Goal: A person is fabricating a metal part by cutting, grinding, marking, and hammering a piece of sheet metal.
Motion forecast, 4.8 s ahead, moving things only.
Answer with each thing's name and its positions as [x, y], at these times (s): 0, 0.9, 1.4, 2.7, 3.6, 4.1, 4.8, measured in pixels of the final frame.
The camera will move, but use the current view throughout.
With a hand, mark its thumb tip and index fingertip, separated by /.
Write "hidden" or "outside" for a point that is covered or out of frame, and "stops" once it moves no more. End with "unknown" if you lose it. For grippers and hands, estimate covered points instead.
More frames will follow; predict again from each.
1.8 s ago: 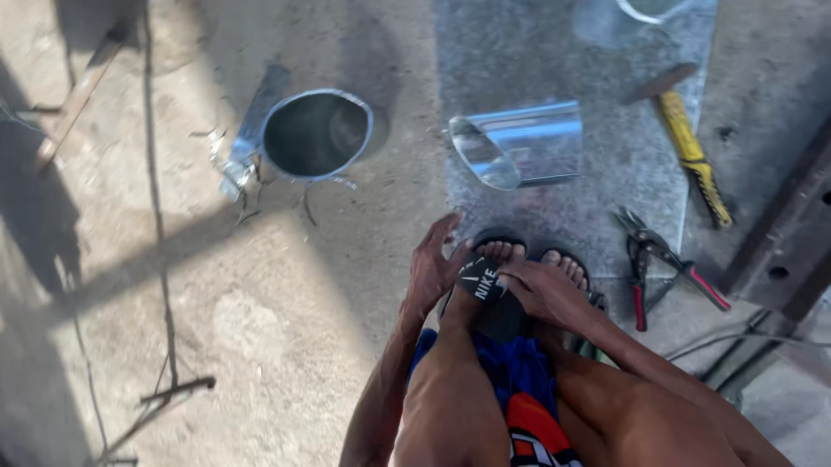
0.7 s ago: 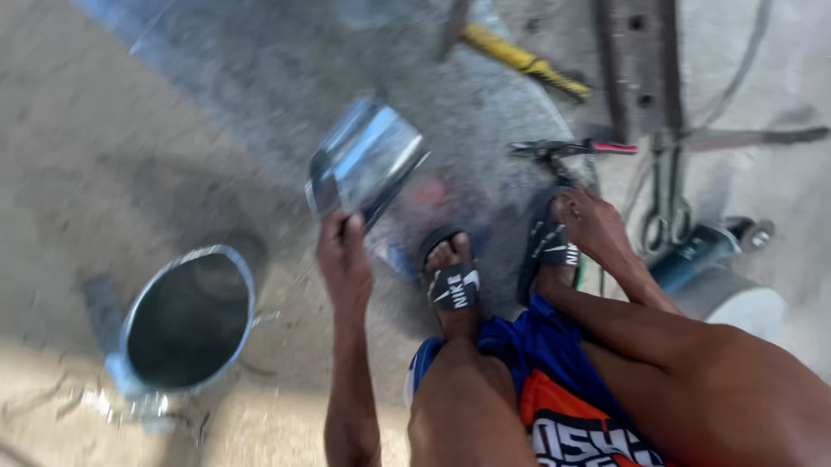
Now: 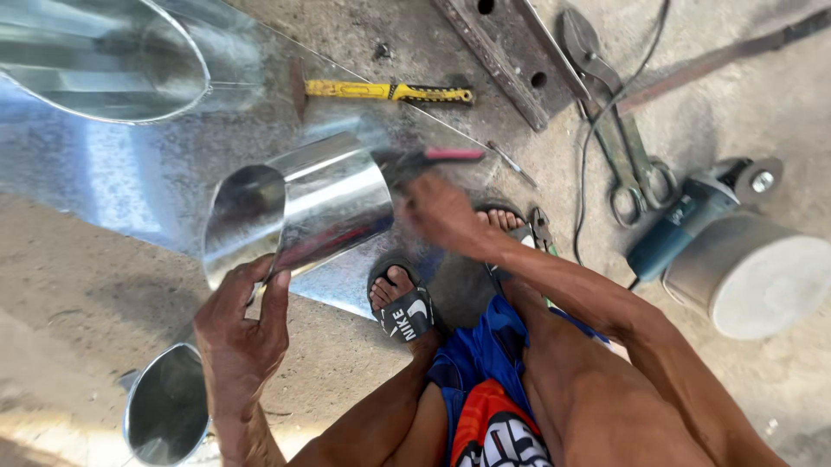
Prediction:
short angle-cut sheet metal tube: [299, 210] [291, 180] [287, 156] outside [272, 162] [351, 149] [297, 176]
red and black tin snips: [413, 166] [314, 250] stops
yellow-handled hammer: [373, 91] [409, 112] [611, 72] outside [579, 15] stops
green-handled pliers: [543, 237] [543, 237] [543, 237] [543, 237] [543, 237] [533, 157] [553, 154]
left hand: [285, 284]/[277, 267] [318, 212]/[302, 195] [299, 171]/[233, 176] [534, 65]/[403, 9] [337, 209]/[316, 209] [330, 228]/[296, 199] [251, 196]/[237, 171]
right hand: [413, 208]/[397, 194] [486, 150]/[477, 133] [572, 98]/[562, 95] [595, 28]/[589, 12] [600, 209]/[613, 180] [546, 168]/[547, 132] [600, 183]/[596, 149]

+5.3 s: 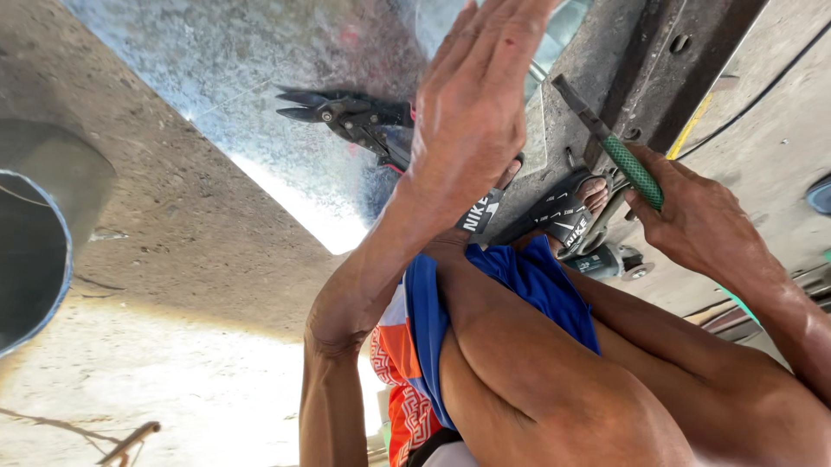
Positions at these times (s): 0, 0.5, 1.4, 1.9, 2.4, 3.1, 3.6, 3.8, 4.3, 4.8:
short angle-cut sheet metal tube: [487, 32] [491, 33] [496, 52] [527, 26] [615, 47] [706, 197] [734, 212] [801, 150] outside outside
yellow-handled hammer: [691, 127] [691, 127] [691, 127] [691, 127] [691, 127] [691, 127] [691, 127] [691, 127] [696, 127] [734, 131]
green-handled pliers: [615, 149] [622, 142] [623, 152] [607, 170] [571, 194] [565, 204] [561, 211] stops
left hand: [509, 55]/outside [514, 62]/outside [510, 79]/[569, 15] [582, 73]/[611, 34] [608, 86]/[716, 27] outside [721, 292]/outside [708, 231]/outside [777, 166]/outside [744, 157]/outside
right hand: [633, 204]/[627, 152] [648, 195]/[638, 139] [628, 206]/[676, 177] [641, 208]/[647, 185] [590, 243]/[590, 194] [668, 181]/[671, 135] [693, 186]/[666, 185] [770, 166]/[736, 143] [675, 141]/[688, 135] [730, 150]/[702, 128]

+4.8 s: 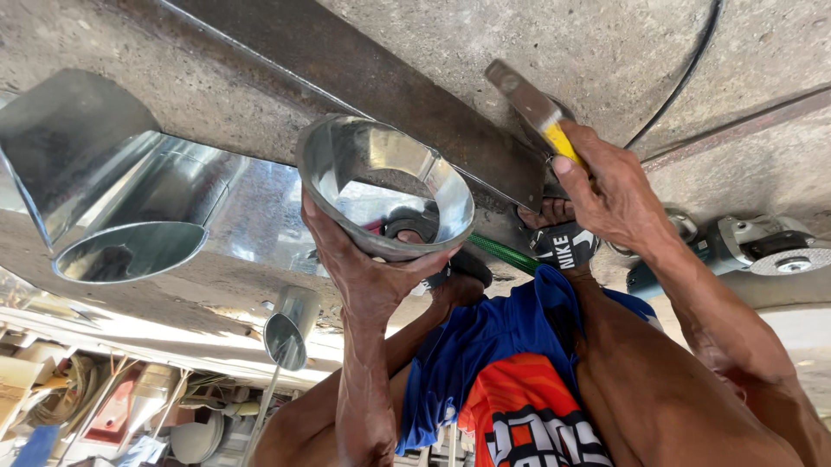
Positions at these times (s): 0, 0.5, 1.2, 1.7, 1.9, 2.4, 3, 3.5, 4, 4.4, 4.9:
short angle-cut sheet metal tube: [386, 188] [402, 181] [384, 176] [388, 164] [387, 161] [383, 163] [393, 141] [394, 166] [403, 175] [406, 176] [409, 178]
yellow-handled hammer: [558, 140] [490, 178] [501, 176] [497, 174] [485, 166] [531, 205] [496, 159] [545, 221] [495, 138] [487, 165] [539, 184]
left hand: [454, 251]/[318, 215] [463, 246]/[332, 205] [464, 233]/[311, 189] [445, 216]/[311, 177] [444, 213]/[308, 175] [392, 179]/[296, 160] [437, 188]/[323, 137] [460, 227]/[321, 176] [479, 230]/[338, 173] [473, 233]/[326, 176] [475, 231]/[326, 171]
right hand: [561, 173]/[554, 132] [524, 196]/[501, 171] [553, 190]/[520, 168] [527, 190]/[502, 162] [523, 188]/[492, 160] [558, 234]/[543, 203] [539, 180]/[506, 157] [573, 212]/[552, 217] [541, 168]/[507, 139] [536, 178]/[501, 163] [571, 210]/[549, 186]

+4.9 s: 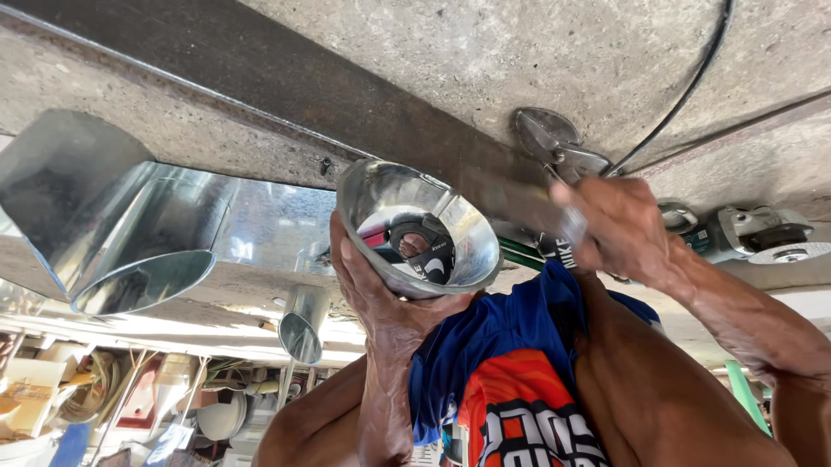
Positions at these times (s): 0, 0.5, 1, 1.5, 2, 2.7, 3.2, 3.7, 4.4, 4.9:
short angle-cut sheet metal tube: [418, 228] [411, 224] [400, 223] [402, 224] [419, 235] [433, 234] [437, 229] [442, 235] [442, 233] [432, 234]
yellow-handled hammer: [545, 210] [498, 169] [555, 234] [492, 164] [509, 179] [539, 195] [518, 173] [567, 231] [553, 214] [548, 198]
left hand: [485, 272]/[336, 234] [472, 296]/[339, 254] [463, 295]/[326, 247] [470, 294]/[329, 240] [462, 276]/[351, 256] [463, 266]/[366, 267] [446, 282]/[375, 263] [452, 275]/[379, 265] [419, 233]/[367, 252] [451, 258]/[359, 242]
right hand: [578, 237]/[556, 212] [536, 198]/[514, 172] [569, 273]/[563, 241] [542, 191]/[512, 168] [544, 201]/[526, 172] [576, 224]/[564, 191] [569, 220]/[534, 157] [611, 258]/[590, 216] [576, 240]/[566, 228] [578, 236]/[557, 221]

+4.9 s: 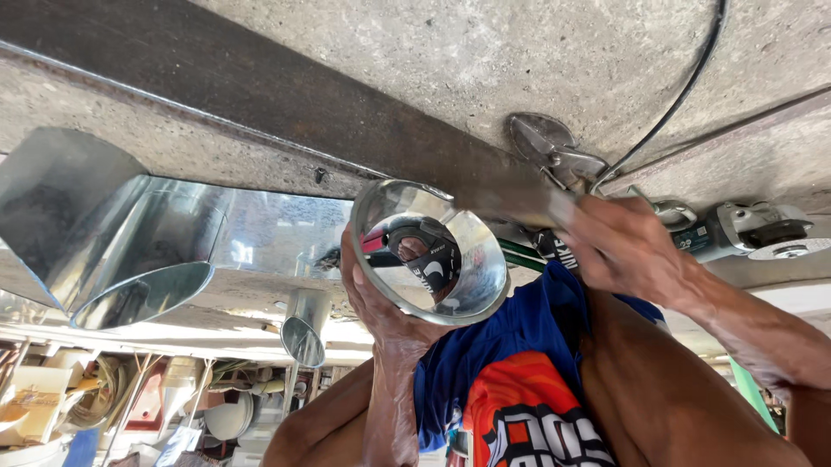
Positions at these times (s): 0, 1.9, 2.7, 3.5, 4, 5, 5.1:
short angle-cut sheet metal tube: [428, 252] [402, 237] [397, 231] [385, 237] [389, 241] [379, 246] [382, 247]
yellow-handled hammer: [545, 208] [544, 204] [490, 178] [595, 241] [504, 182] [553, 225] [472, 184]
left hand: [449, 273]/[355, 265] [464, 309]/[328, 253] [459, 310]/[335, 274] [445, 309]/[321, 247] [441, 313]/[330, 235] [421, 318]/[332, 223] [422, 315]/[326, 231]
right hand: [576, 246]/[554, 231] [565, 231]/[557, 204] [545, 206]/[527, 191] [564, 242]/[558, 240] [540, 208]/[528, 178] [540, 239]/[531, 217] [530, 217]/[511, 198]

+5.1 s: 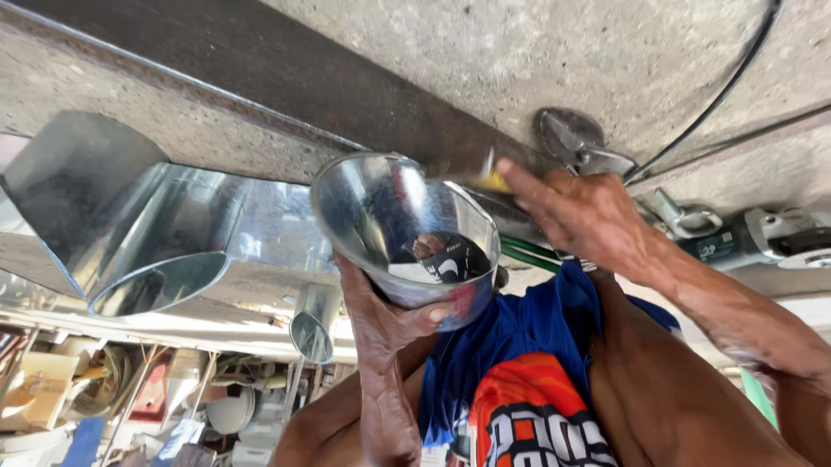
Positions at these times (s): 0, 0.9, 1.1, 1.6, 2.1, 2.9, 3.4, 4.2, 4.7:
short angle-cut sheet metal tube: [405, 240] [408, 237] [400, 242] [404, 239] [399, 244] [404, 239] [412, 236] [433, 234] [444, 250]
yellow-handled hammer: [493, 179] [488, 158] [567, 195] [553, 166] [465, 150] [461, 146] [532, 147] [557, 180] [592, 227]
left hand: [445, 309]/[348, 224] [443, 316]/[348, 215] [441, 319]/[350, 222] [433, 318]/[353, 219] [420, 317]/[356, 220] [415, 315]/[357, 217] [429, 315]/[359, 227] [466, 292]/[381, 211] [410, 236]/[359, 190]
right hand: [552, 213]/[534, 193] [535, 207]/[511, 178] [524, 207]/[505, 177] [525, 189]/[505, 154] [519, 195]/[497, 156] [519, 182]/[510, 145] [547, 195]/[550, 146] [583, 220]/[582, 188] [591, 242]/[581, 204]

